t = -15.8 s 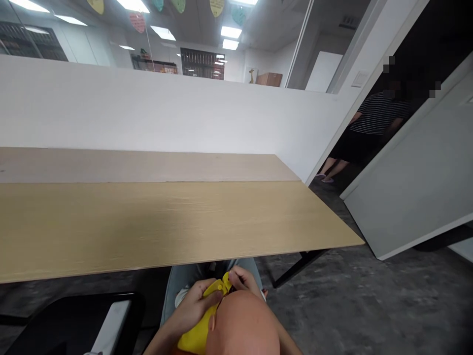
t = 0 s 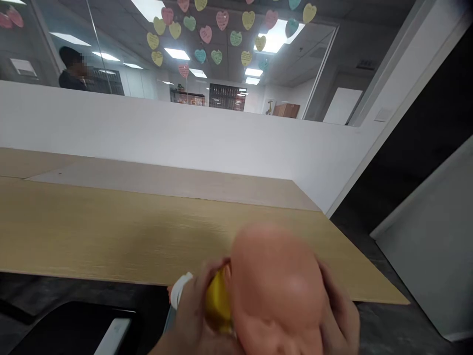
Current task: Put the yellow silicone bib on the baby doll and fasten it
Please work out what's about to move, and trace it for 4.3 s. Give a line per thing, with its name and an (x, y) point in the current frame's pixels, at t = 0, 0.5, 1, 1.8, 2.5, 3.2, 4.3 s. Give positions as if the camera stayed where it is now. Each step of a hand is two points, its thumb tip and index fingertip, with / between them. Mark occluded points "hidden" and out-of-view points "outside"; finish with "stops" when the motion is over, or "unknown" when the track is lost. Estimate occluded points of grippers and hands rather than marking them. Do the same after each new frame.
baby doll in white pajamas: (272, 301) outside outside outside outside outside outside
yellow silicone bib with orange pocket: (218, 304) outside outside outside outside outside outside
left hand: (239, 312)/(223, 261) outside/(250, 351) outside (233, 322)/(230, 316) (230, 328)/(219, 330) (227, 324)/(225, 333) (227, 324)/(224, 333)

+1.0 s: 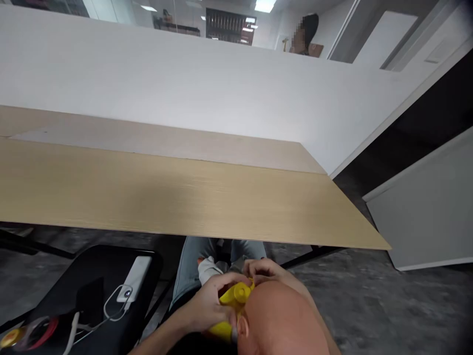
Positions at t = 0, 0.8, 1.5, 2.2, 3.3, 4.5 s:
baby doll in white pajamas: (277, 319) (259, 320) (250, 316) (247, 315) (246, 315) (242, 315)
yellow silicone bib with orange pocket: (230, 311) (221, 299) (214, 292) (216, 287) stops
left hand: (244, 327)/(251, 287) (240, 263)/(237, 258) (237, 266)/(227, 268) (235, 264)/(233, 270) stops
right hand: (255, 283)/(260, 288) (240, 277)/(240, 271) (241, 260)/(242, 268) (248, 253)/(247, 261) (249, 252)/(247, 260) (254, 244)/(253, 253)

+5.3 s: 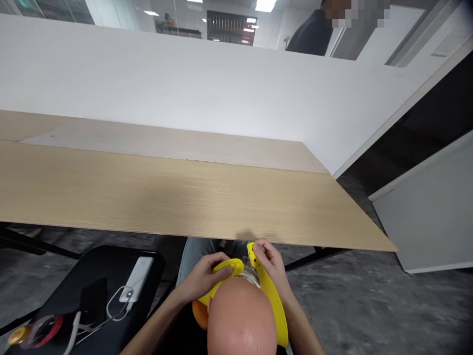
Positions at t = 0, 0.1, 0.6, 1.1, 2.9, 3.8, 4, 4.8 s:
baby doll in white pajamas: (242, 317) (239, 318) (239, 314) (242, 307) (259, 257) (238, 168) (237, 172) (239, 175)
yellow silicone bib with orange pocket: (211, 289) (209, 290) (200, 305) (201, 305) (218, 275) (234, 195) stops
left hand: (234, 268)/(234, 271) (232, 272)/(234, 273) (215, 298)/(225, 271) (208, 302)/(224, 271) (229, 244)/(234, 244) unknown
right hand: (254, 246)/(253, 251) (254, 248)/(250, 245) (262, 282)/(259, 284) (294, 311)/(287, 308) (268, 244)/(268, 248) (253, 167)/(253, 172) (251, 170)/(252, 174) (256, 169)/(256, 178)

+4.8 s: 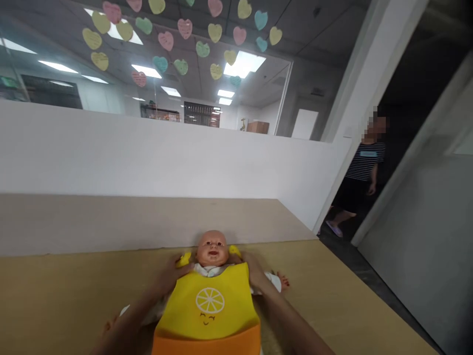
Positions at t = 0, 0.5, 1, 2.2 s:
yellow silicone bib with orange pocket: (208, 312) (208, 317) (209, 318) (215, 304)
right hand: (234, 253)/(235, 264) (235, 236)/(236, 241) (232, 239)/(237, 246) (239, 259)/(235, 259)

